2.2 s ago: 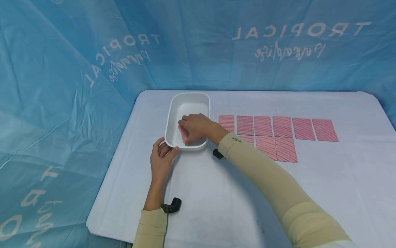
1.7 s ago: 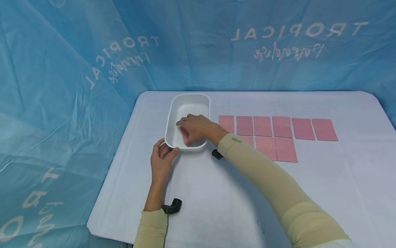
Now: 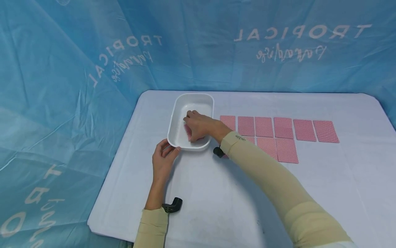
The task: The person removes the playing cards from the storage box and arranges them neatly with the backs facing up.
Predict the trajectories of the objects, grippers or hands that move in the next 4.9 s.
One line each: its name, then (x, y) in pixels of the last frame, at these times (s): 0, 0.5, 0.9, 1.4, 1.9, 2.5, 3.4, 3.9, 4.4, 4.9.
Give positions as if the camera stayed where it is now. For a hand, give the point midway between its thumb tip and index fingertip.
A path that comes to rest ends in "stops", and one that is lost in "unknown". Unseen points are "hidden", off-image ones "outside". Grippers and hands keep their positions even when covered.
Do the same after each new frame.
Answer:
red-backed playing card: (188, 131) (189, 129) (189, 126) (193, 121) (198, 119) (207, 118) (221, 119) (230, 121) (238, 122) (247, 122)
right hand: (188, 131) (188, 130) (189, 128) (191, 123) (197, 121) (206, 118) (218, 120) (228, 122) (235, 122) (245, 120)

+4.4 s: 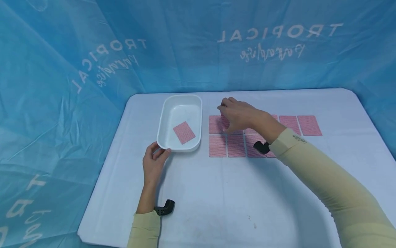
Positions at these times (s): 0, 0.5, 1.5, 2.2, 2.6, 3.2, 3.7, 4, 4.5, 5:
red-backed playing card: (225, 121) (234, 121) (251, 125) (261, 129) (268, 130) (275, 135) (282, 140) (285, 141) (289, 144) (291, 146)
right hand: (222, 121) (232, 119) (248, 125) (258, 129) (263, 130) (272, 136) (278, 141) (280, 142) (284, 145) (287, 146)

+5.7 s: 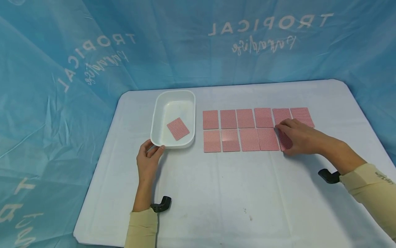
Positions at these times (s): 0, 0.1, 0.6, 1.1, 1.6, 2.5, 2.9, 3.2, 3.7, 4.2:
right hand: (281, 141) (281, 141) (278, 135) (269, 124) (255, 121) (227, 116) (215, 116) (204, 117) (192, 122) (185, 124)

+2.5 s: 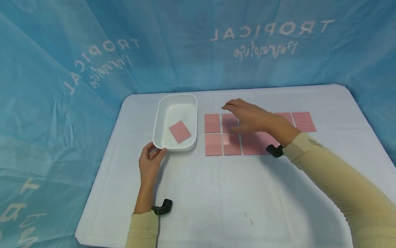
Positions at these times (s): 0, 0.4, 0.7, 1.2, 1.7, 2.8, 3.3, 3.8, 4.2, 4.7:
right hand: (228, 119) (216, 119) (206, 120) (194, 125) (187, 126) (182, 133) (179, 135) stops

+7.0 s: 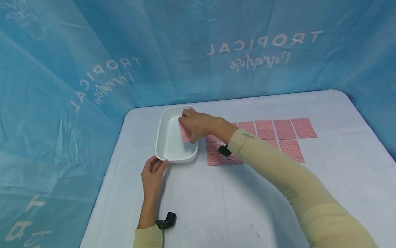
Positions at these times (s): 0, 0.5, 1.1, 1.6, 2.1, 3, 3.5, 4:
red-backed playing card: (186, 132) (194, 131) (202, 135) (212, 134) (222, 134) (236, 135) (250, 134) (263, 135)
right hand: (185, 131) (193, 131) (200, 135) (210, 135) (220, 135) (234, 136) (248, 135) (261, 135)

